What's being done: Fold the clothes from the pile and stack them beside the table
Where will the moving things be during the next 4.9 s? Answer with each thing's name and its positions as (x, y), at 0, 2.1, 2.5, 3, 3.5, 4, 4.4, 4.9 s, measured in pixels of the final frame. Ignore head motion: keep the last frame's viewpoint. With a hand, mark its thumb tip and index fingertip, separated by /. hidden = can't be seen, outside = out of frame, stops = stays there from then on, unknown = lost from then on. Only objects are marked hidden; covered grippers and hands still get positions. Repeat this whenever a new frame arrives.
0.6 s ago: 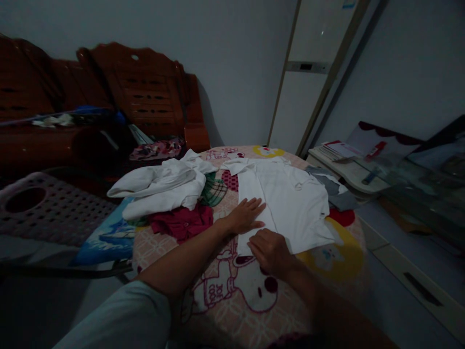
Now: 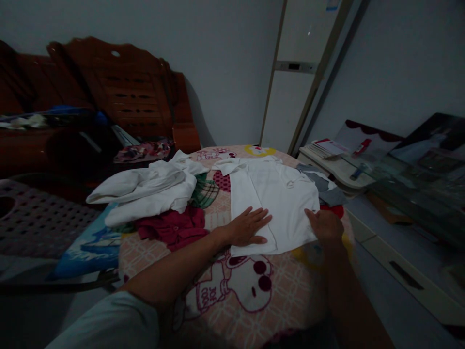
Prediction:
white T-shirt: (272, 202) (256, 202) (257, 206) (259, 205) (259, 204) (264, 200) (264, 200) (271, 202)
left hand: (267, 243)/(272, 218) (243, 169)/(245, 165) (254, 204)/(265, 203) (253, 204)/(259, 205) (247, 221)/(251, 217) (264, 228)/(270, 228) (266, 227)/(270, 226) (264, 213)/(267, 210)
right hand: (307, 210)/(314, 222) (271, 223)/(268, 221) (292, 219)/(290, 215) (289, 230)/(281, 217) (288, 229)/(284, 225) (309, 231)/(303, 222) (307, 230)/(301, 223) (320, 235)/(312, 223)

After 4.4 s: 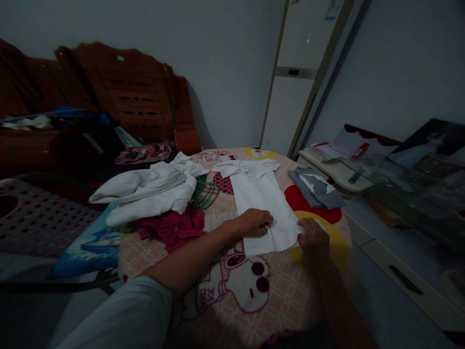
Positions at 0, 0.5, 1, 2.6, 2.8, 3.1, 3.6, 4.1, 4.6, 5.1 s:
white T-shirt: (263, 202) (270, 204) (268, 207) (258, 212) (259, 211) (276, 214) (259, 214) (257, 213) (258, 210) (256, 209)
left hand: (265, 228)/(269, 228) (263, 215)/(266, 212) (241, 203)/(238, 189) (251, 181)/(253, 177) (255, 177)/(257, 174) (280, 165)/(281, 159) (261, 180)/(262, 172) unknown
right hand: (305, 233)/(300, 226) (318, 237)/(311, 226) (257, 256)/(253, 253) (269, 242)/(266, 240) (283, 232)/(279, 233) (325, 221)/(324, 222) (279, 235)/(273, 231) (278, 231)/(274, 233) (303, 238)/(311, 246) (288, 195)/(287, 202)

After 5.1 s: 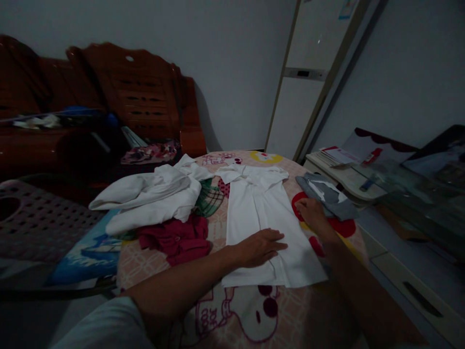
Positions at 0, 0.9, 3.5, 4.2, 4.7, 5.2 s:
left hand: (277, 255)/(288, 248) (279, 265)/(291, 257) (280, 267)/(294, 258) (287, 267)/(283, 266) (289, 277)/(285, 278) (288, 278)/(296, 272)
right hand: (298, 204)/(296, 211) (284, 179)/(285, 181) (293, 206)/(294, 210) (306, 244)/(312, 249) (313, 255)/(321, 263) (316, 237)/(322, 249)

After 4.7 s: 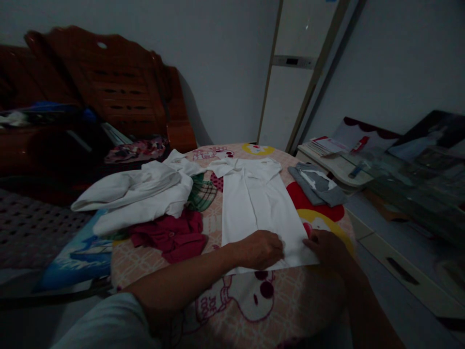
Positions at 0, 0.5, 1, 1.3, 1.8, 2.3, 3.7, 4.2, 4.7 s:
left hand: (283, 262)/(279, 263) (282, 262)/(290, 257) (282, 265)/(288, 258) (281, 268)/(287, 259) (283, 269)/(287, 262) (283, 270)/(288, 262) (282, 256)/(283, 258) (282, 268)/(286, 268) (280, 271)/(286, 270)
right hand: (305, 240)/(313, 247) (307, 223)/(314, 233) (276, 172)/(272, 171) (269, 174)/(265, 170) (270, 168)/(267, 165) (267, 171)/(262, 167) (312, 246)/(315, 250) (302, 206)/(303, 215) (283, 183)/(283, 184)

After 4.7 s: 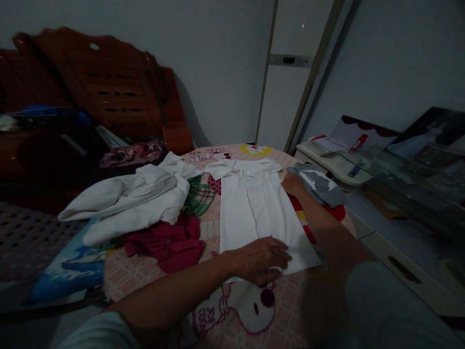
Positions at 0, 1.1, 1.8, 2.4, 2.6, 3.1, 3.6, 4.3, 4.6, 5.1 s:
left hand: (281, 277)/(288, 276) (272, 243)/(278, 237) (274, 246)/(281, 245) (263, 232)/(267, 234) (252, 221)/(257, 222) (244, 179)/(243, 176) (240, 173)/(238, 170) (241, 178)/(243, 176) (247, 208)/(249, 197) (260, 288)/(267, 255)
right hand: (282, 184)/(283, 185) (293, 210)/(295, 216) (305, 245)/(314, 249) (278, 229)/(281, 235) (263, 236)/(267, 239) (256, 247)/(261, 248) (259, 247)/(261, 249) (260, 248)/(264, 250) (261, 247)/(264, 250) (301, 270)/(281, 256)

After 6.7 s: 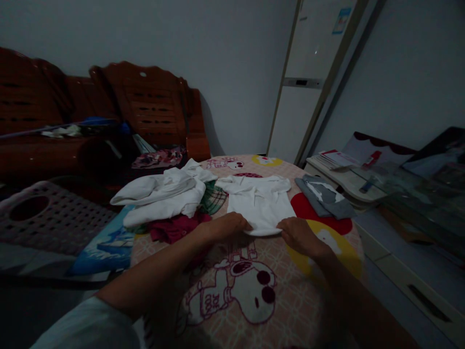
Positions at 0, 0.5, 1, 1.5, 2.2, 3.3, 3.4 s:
white T-shirt: (260, 204) (263, 231) (263, 238) stops
right hand: (284, 232)/(278, 231) (283, 251)/(282, 255) (290, 189)/(283, 186) (283, 188)/(280, 186) (285, 184)/(283, 183) (277, 188)/(276, 184) (277, 188)/(276, 185)

